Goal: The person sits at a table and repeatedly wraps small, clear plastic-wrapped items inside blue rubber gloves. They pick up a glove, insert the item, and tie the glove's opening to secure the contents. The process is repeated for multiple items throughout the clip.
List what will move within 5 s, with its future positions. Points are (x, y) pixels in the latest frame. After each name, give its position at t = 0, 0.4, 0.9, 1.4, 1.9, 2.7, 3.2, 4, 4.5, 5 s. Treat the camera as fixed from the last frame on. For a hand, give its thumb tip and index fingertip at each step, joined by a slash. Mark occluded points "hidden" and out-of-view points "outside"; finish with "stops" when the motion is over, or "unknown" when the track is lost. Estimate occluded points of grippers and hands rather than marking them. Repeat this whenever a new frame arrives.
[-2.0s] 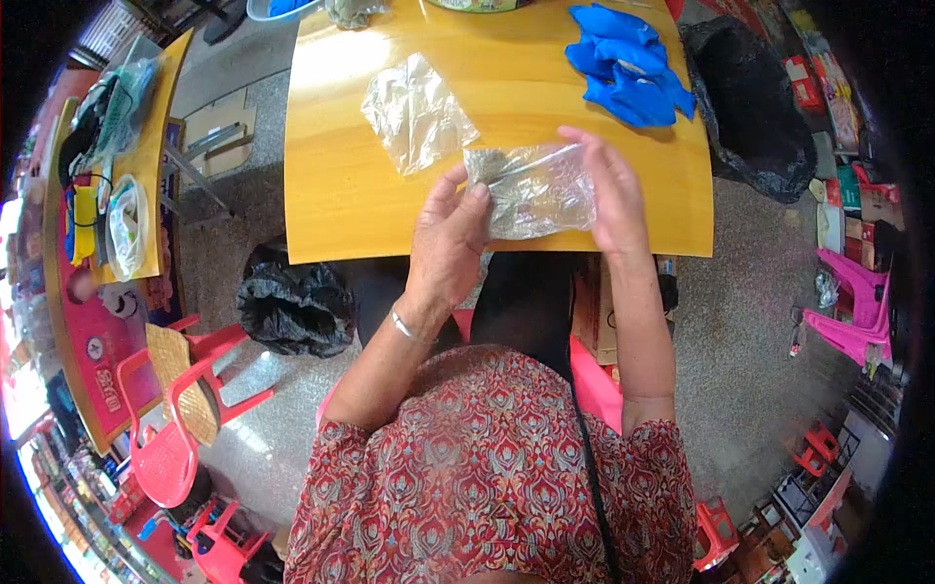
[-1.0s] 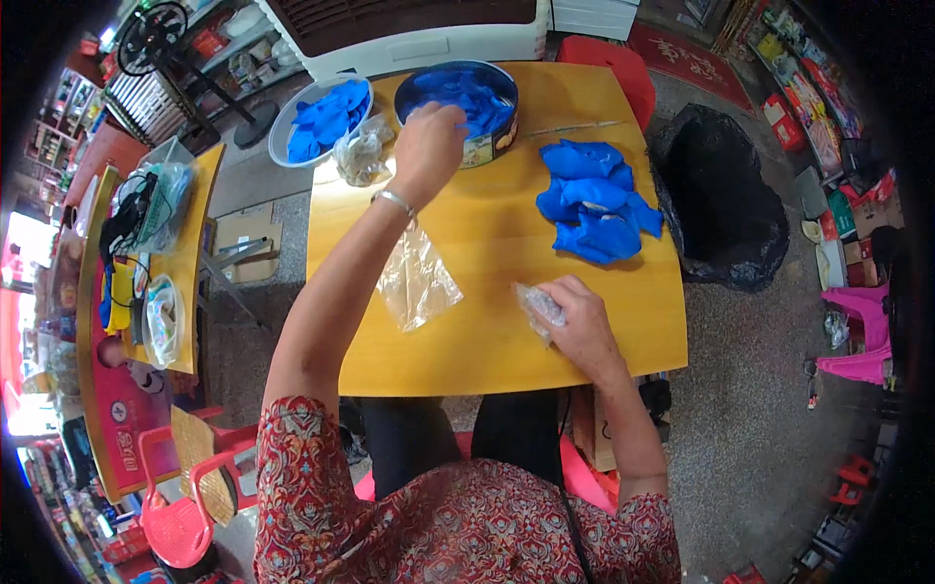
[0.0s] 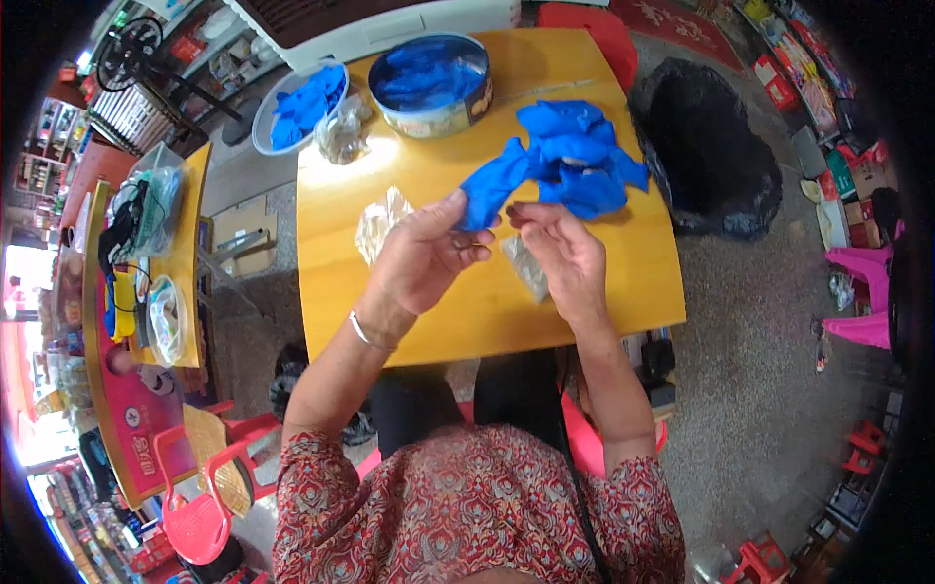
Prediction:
blue rubber glove piece: (492, 185) (495, 274) (466, 330) (460, 339) (330, 463) (366, 461) (364, 445) (466, 441) (466, 420) (453, 391)
pink plastic armchair: (587, 450) (587, 450) (587, 450) (587, 450) (587, 450) (383, 503) (390, 487) (368, 469) stops
left hand: (453, 195)/(480, 200) (469, 291)/(462, 265) (472, 357)/(459, 349) (453, 360)/(450, 358) (324, 466)/(327, 470) (360, 463)/(360, 467) (368, 444)/(367, 450) (452, 445)/(442, 422) (418, 407)/(418, 399) (413, 398)/(423, 391)
right hand: (523, 230)/(522, 212) (499, 282)/(502, 282) (470, 347)/(482, 345) (501, 345)/(501, 336) (591, 455)/(597, 445) (614, 458)/(622, 470) (617, 419)/(639, 424) (479, 434)/(467, 396) (466, 402)/(449, 370) (477, 393)/(469, 365)

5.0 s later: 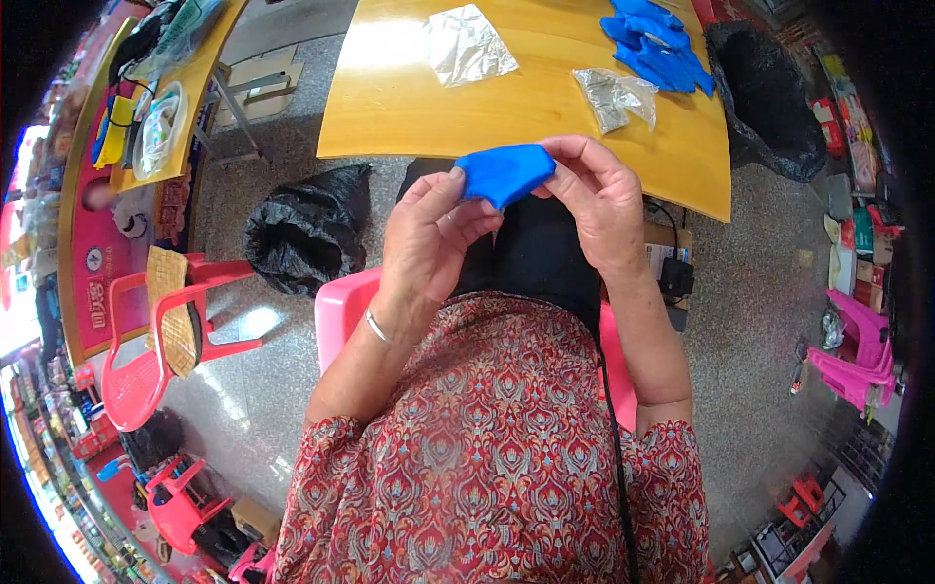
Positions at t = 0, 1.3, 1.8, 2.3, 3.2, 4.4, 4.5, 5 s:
blue rubber glove piece: (504, 172) (496, 167) (503, 172) (493, 184) (501, 179) (515, 128) (514, 130) (519, 125)
left hand: (448, 174)/(460, 176) (474, 170)/(484, 169) (482, 177)/(492, 171) (463, 157)/(479, 162) (468, 154)/(480, 158) (509, 138)/(501, 137) (506, 134)/(499, 133) (512, 130)/(506, 131)
right hand: (542, 168)/(533, 142) (522, 170)/(521, 163) (522, 172)/(523, 167) (513, 186)/(514, 164) (518, 173)/(522, 153) (540, 129)/(544, 114) (563, 108)/(574, 83) (592, 112)/(616, 78)

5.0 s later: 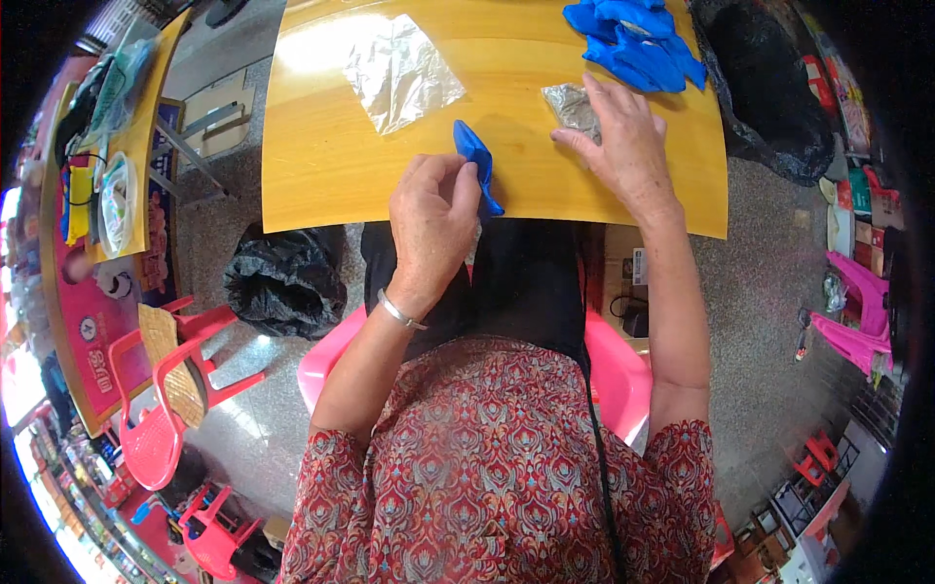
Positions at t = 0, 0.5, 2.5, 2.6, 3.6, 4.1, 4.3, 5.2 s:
small clear plastic bag with grey-green filling: (576, 111) (505, 179) (552, 206) (552, 207) (526, 244) (513, 262) (513, 262) (523, 231)
blue rubber glove piece: (478, 164) (478, 149) (507, 178) (507, 179) (483, 206) (464, 215) stops
left hand: (469, 173)/(464, 172) (476, 171)/(470, 172) (499, 223)/(493, 215) (502, 226)/(497, 218) (464, 201)/(499, 175) (417, 193)/(492, 157) (429, 199)/(477, 176) (410, 202)/(447, 174)
right hand: (565, 130)/(590, 83) (517, 192)/(502, 160) (523, 200)/(529, 159) (523, 199)/(530, 160) (497, 241)/(505, 212) (493, 277)/(472, 237) (502, 271)/(480, 245) (510, 261)/(490, 231)

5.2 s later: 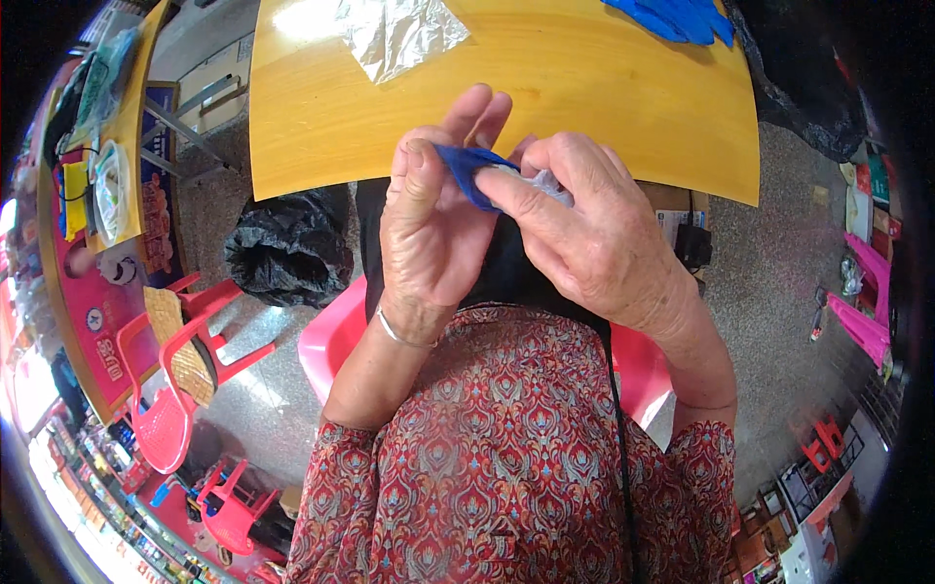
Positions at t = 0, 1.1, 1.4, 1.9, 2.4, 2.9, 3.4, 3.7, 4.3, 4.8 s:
small clear plastic bag with grey-green filling: (541, 184) (559, 179) (554, 167) (560, 176) (569, 158) (576, 144) (567, 146) (563, 143) (568, 153) (545, 155)
blue rubber glove piece: (469, 171) (493, 159) (497, 175) (510, 180) (525, 167) (532, 151) (528, 151) (522, 144) (526, 170) (497, 159)
left hand: (405, 151)/(448, 118) (523, 213)/(529, 164) (535, 221)/(538, 183) (545, 229)/(548, 202) (545, 206)/(554, 185) (544, 209)/(525, 192) (515, 203)/(491, 187) (525, 194)/(513, 179) (489, 176)/(480, 153) (494, 168)/(520, 145)
right hand: (526, 219)/(502, 183) (534, 200)/(522, 151) (526, 185)/(523, 126) (531, 186)/(531, 154) (538, 159)/(551, 136) (549, 137)/(553, 110) (546, 130)/(544, 105) (538, 125)/(537, 101) (535, 146)/(534, 118) (524, 153)/(527, 121)

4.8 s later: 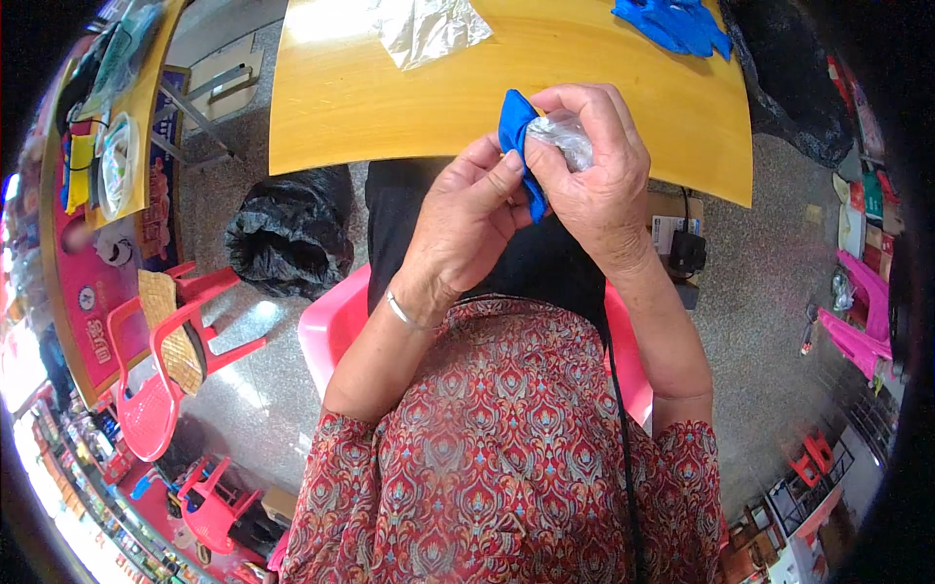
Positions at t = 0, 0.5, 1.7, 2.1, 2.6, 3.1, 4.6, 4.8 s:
small clear plastic bag with grey-green filling: (561, 139) (538, 163) (536, 177) (545, 174) (536, 192) (546, 179) (560, 167) (549, 148)
blue rubber glove piece: (516, 142) (491, 148) (499, 143) (505, 170) (493, 174) (491, 169) (515, 160) (508, 145)
left hand: (513, 149)/(535, 133) (480, 154)/(509, 136) (508, 188)/(526, 156) (531, 205)/(540, 180) (502, 199)/(525, 178) (490, 190)/(469, 179) (465, 141)/(485, 125) (489, 150)/(510, 128)
right hand: (541, 136)/(546, 106) (518, 199)/(518, 140) (533, 204)/(522, 148) (535, 190)/(523, 152) (529, 202)/(526, 156) (517, 184)/(514, 127) (528, 154)/(540, 99) (524, 145)/(538, 99)

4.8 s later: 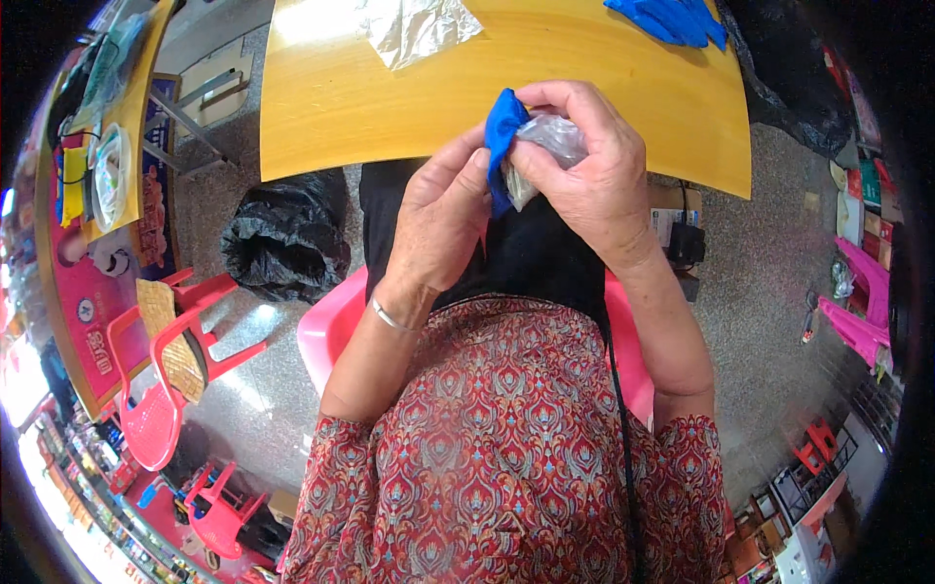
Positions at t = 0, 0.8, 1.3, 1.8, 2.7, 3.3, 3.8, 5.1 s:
small clear plastic bag with grey-green filling: (544, 146) (500, 207) (520, 193) (517, 183) (518, 182) (513, 198) (522, 205) (540, 176)
blue rubber glove piece: (501, 143) (461, 146) (443, 168) (469, 186) (482, 143) (467, 175) (476, 182) (489, 165)
left hand: (482, 150)/(503, 126) (477, 186)/(491, 119) (441, 199)/(468, 119) (438, 136)/(494, 142) (463, 164)/(486, 150) (406, 141)/(461, 132) (424, 146)/(474, 135) (505, 203)/(494, 144)
right hand: (518, 143)/(531, 95) (507, 217)/(483, 171) (496, 220)/(483, 157) (532, 210)/(508, 185) (511, 188)/(502, 150) (522, 204)/(490, 173) (520, 216)/(506, 188) (519, 187)/(511, 131)

